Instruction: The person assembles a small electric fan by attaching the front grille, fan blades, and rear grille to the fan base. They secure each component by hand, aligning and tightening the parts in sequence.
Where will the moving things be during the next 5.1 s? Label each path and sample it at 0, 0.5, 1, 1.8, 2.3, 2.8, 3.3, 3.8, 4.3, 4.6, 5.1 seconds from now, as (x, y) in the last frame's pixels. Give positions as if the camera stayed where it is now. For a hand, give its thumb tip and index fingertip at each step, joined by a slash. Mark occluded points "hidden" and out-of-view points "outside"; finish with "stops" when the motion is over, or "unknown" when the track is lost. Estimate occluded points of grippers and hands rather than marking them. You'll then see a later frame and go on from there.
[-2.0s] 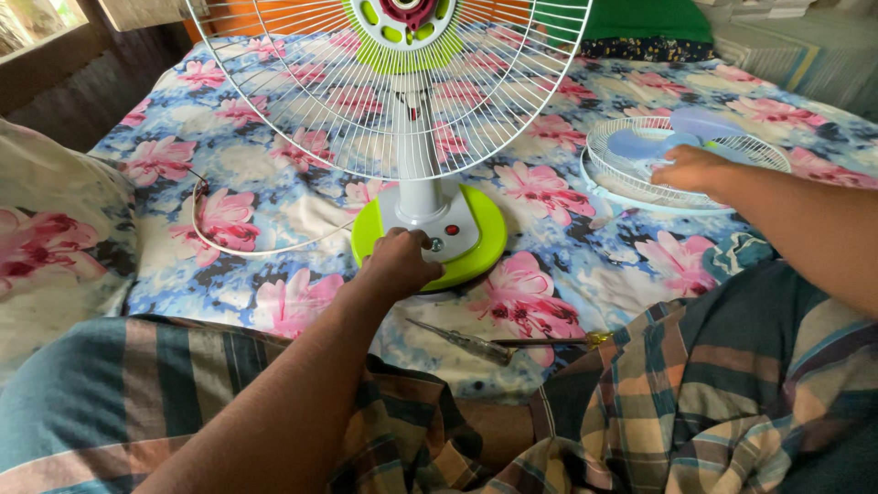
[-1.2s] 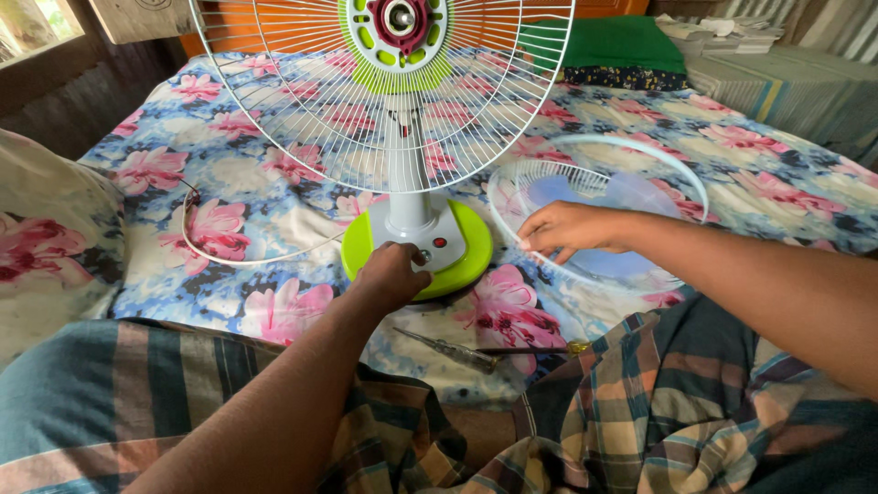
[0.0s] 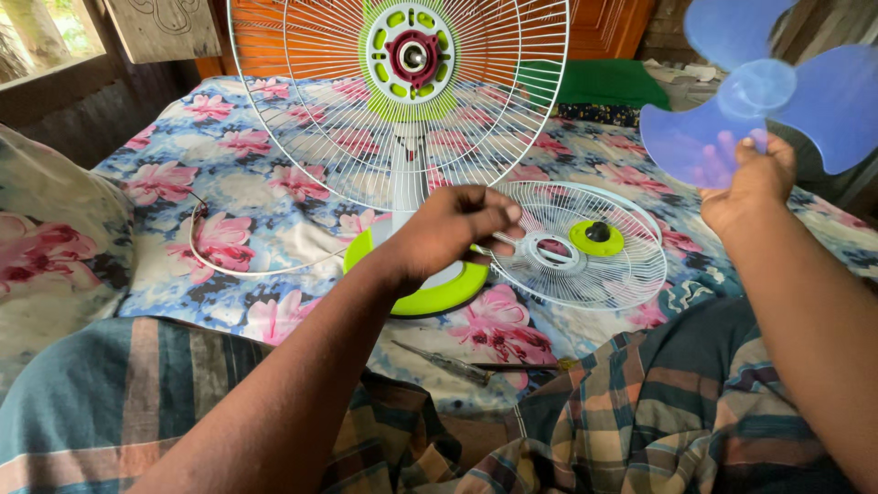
translucent blue fan blade: (757, 91) (631, 72) (500, 139) (449, 113) (411, 49) (409, 50) (406, 53) (408, 52) (414, 47) (421, 58) (424, 59)
left hand: (509, 215)/(514, 219) (491, 95)/(478, 82) (390, 99)/(415, 94) (428, 132)/(419, 105) (395, 72)/(393, 62) (395, 83)/(392, 80) (395, 72)/(389, 107) (404, 90)/(369, 113) (427, 62)/(405, 67) (430, 69)/(408, 88) (486, 118)/(469, 142)
right hand: (736, 143)/(752, 133) (661, 139)/(665, 123) (544, 197)/(547, 177) (477, 157)/(464, 141) (429, 70)/(425, 79) (428, 75)/(421, 85) (420, 71)/(429, 81) (418, 68)/(427, 82) (430, 77)/(438, 81) (445, 90)/(453, 89) (603, 210)/(605, 192)

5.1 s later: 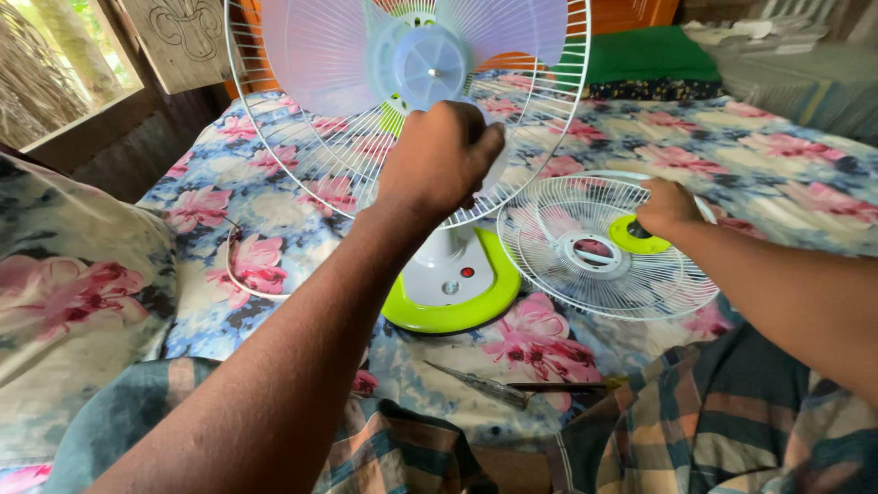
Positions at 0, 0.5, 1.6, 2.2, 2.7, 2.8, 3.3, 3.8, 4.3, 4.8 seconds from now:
translucent blue fan blade: (429, 69) (430, 70) (375, 80) (381, 81) (381, 78) (379, 78) (383, 76) (387, 78) (391, 78) (399, 75)
black blade locking knob: (638, 228) (634, 229) (407, 76) (412, 72) (407, 75) (400, 78) (406, 76) (389, 83) (397, 83) (399, 79)
left hand: (502, 127)/(485, 153) (495, 155)/(477, 189) (275, 123)/(234, 71) (273, 127)/(241, 81) (271, 125)/(243, 79) (271, 124)/(243, 79) (272, 124)/(244, 77) (276, 124)/(240, 79) (278, 126)/(243, 80) (281, 125)/(248, 77)
right hand: (641, 203)/(643, 183) (629, 223)/(644, 226) (404, 102)/(389, 65) (409, 95)/(426, 59) (415, 93)/(393, 67) (401, 88)/(394, 55) (412, 92)/(396, 60) (410, 92)/(377, 43) (401, 111)/(364, 84) (403, 110)/(389, 65)

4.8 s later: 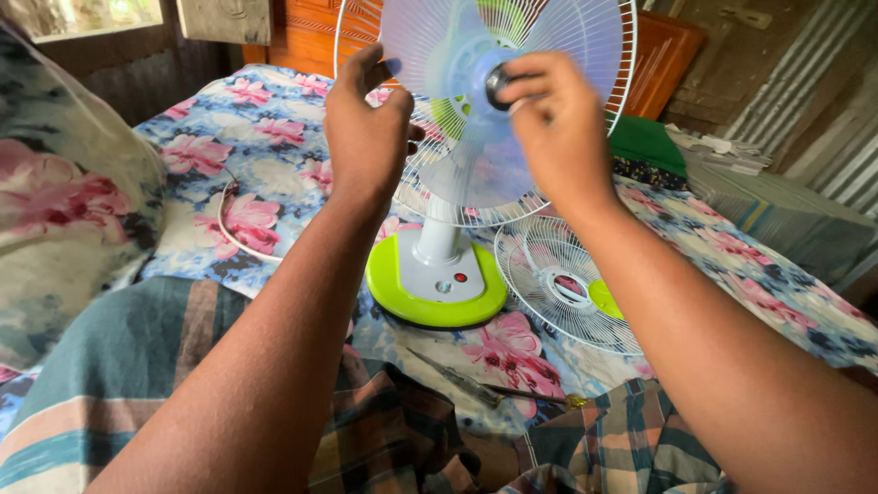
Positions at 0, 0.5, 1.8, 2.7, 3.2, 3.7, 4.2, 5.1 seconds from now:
translucent blue fan blade: (488, 85) (486, 84) (496, 84) (507, 113) stops
left hand: (398, 95)/(377, 48) (394, 88)/(379, 56) (420, 90)/(416, 84) (357, 149)/(347, 136) (386, 223)/(391, 228) (444, 312)/(416, 263) (453, 325)/(436, 265) (420, 279)/(409, 234)
right hand: (507, 111)/(509, 72) (505, 77)/(535, 77) (512, 78)/(542, 73) (631, 221)/(629, 206) (653, 283)/(664, 276) (538, 276)/(532, 274) (491, 320)/(475, 283) (492, 259)/(477, 247)

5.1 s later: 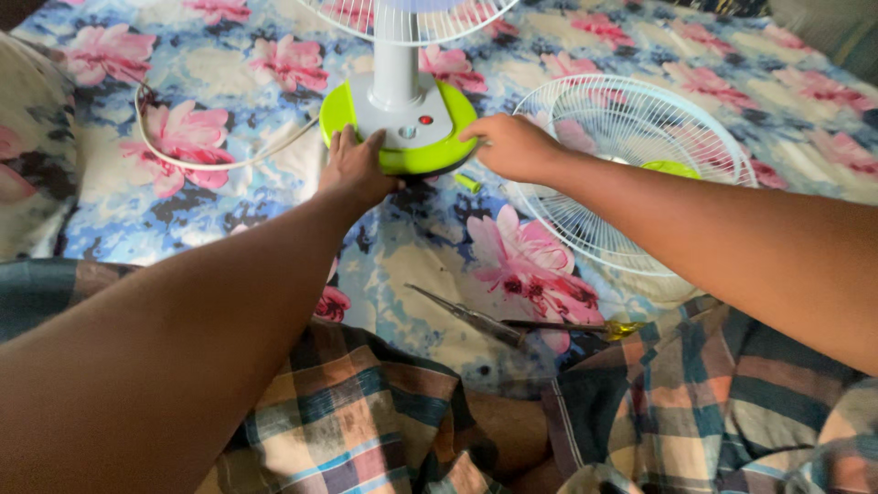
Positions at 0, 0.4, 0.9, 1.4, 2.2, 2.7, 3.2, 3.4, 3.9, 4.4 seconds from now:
green and white table fan body: (397, 55) (388, 37) stops
white wire front grille: (631, 172) (628, 185) (612, 175) (487, 240) (409, 262) (351, 246) (355, 254) (357, 257) (369, 264) (441, 287)
lime green round grille cap: (671, 170) (671, 170) (650, 182) (523, 239) (450, 246) (409, 225) (407, 241) (408, 242) (418, 248) (477, 276)
left hand: (404, 191)/(382, 132) (400, 212)/(378, 192) (409, 197)/(387, 213) (330, 201)/(348, 206) (253, 194)/(283, 201) (188, 187)/(222, 197) (200, 193)/(234, 199) (203, 195)/(235, 201) (215, 199)/(248, 207) (298, 200)/(327, 207)
right hand: (494, 155)/(474, 139) (717, 185)/(726, 183) (719, 186)/(702, 180) (634, 212)/(619, 219) (637, 238)/(637, 239) (497, 230)/(490, 194) (507, 220)/(505, 188) (505, 210)/(503, 172) (487, 211)/(487, 199) (674, 238)/(664, 235)

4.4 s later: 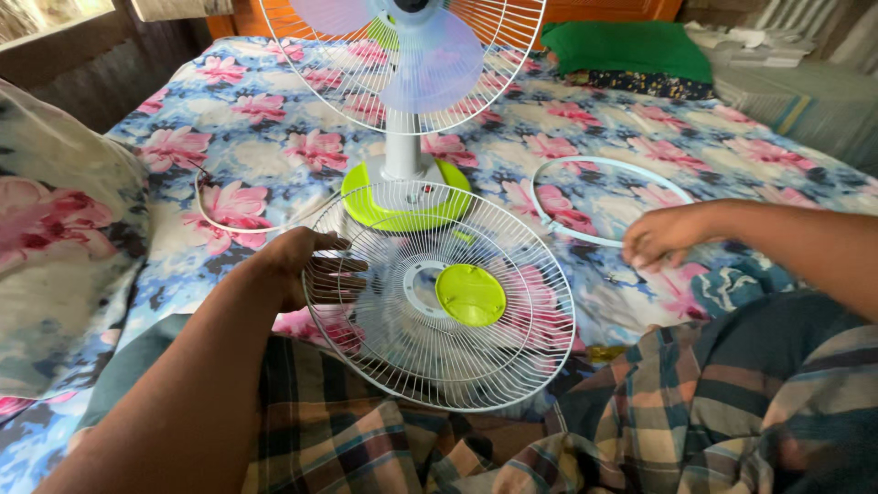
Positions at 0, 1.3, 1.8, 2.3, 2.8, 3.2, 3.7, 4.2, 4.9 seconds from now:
white wire front grille: (439, 294) (476, 298) (451, 246) (483, 279) (492, 291) (486, 291) stops
lime green round grille cap: (471, 294) (494, 295) (594, 199) (476, 284) (485, 290) (479, 290) (480, 286) (488, 287) (477, 285)
left hand: (329, 241)/(350, 247) (371, 256)/(371, 265) (326, 228)/(334, 234) (369, 242)/(376, 254) (393, 246)/(389, 263) (388, 252)/(385, 264) (379, 252)/(375, 246) (481, 311)/(476, 285) (513, 341)/(482, 306)
right hand: (637, 264)/(632, 263) (506, 298)/(503, 275) (604, 207)/(601, 208) (576, 212)/(560, 243) (576, 252)/(567, 255) (574, 258)/(565, 259) (576, 267)/(568, 261) (571, 260)/(566, 235) (586, 267)/(572, 241)

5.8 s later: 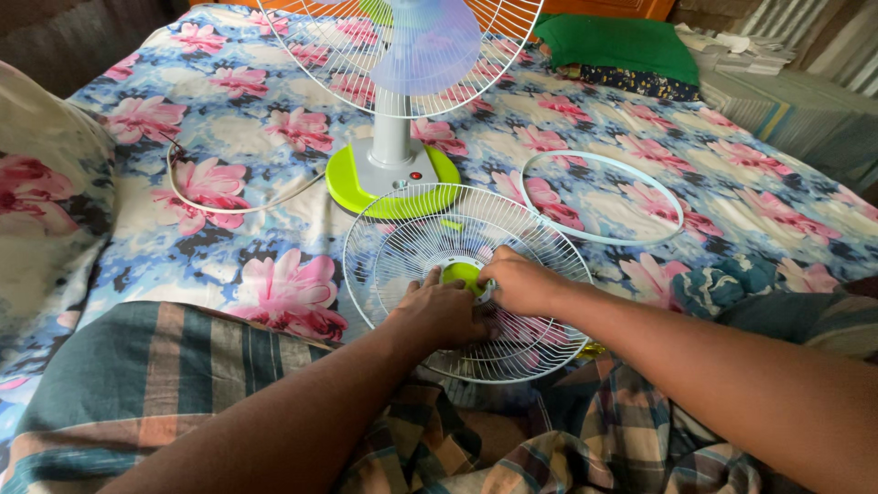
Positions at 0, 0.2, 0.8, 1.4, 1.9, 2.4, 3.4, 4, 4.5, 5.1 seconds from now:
left hand: (500, 340)/(472, 305) (498, 340)/(467, 304) (487, 336)/(471, 294) (470, 328)/(454, 294) (488, 338)/(470, 300) (487, 339)/(471, 302) (488, 340)/(472, 302) (489, 343)/(472, 303) (386, 236)/(379, 222) (394, 318)/(398, 329)
right hand: (498, 290)/(484, 279) (570, 231)/(567, 228) (597, 275)/(600, 273) (608, 254)/(611, 258) (491, 259)/(488, 254) (483, 264)/(481, 258) (476, 263)/(487, 263) (479, 267)/(482, 265) (486, 269)/(482, 259) (490, 275)/(485, 261)

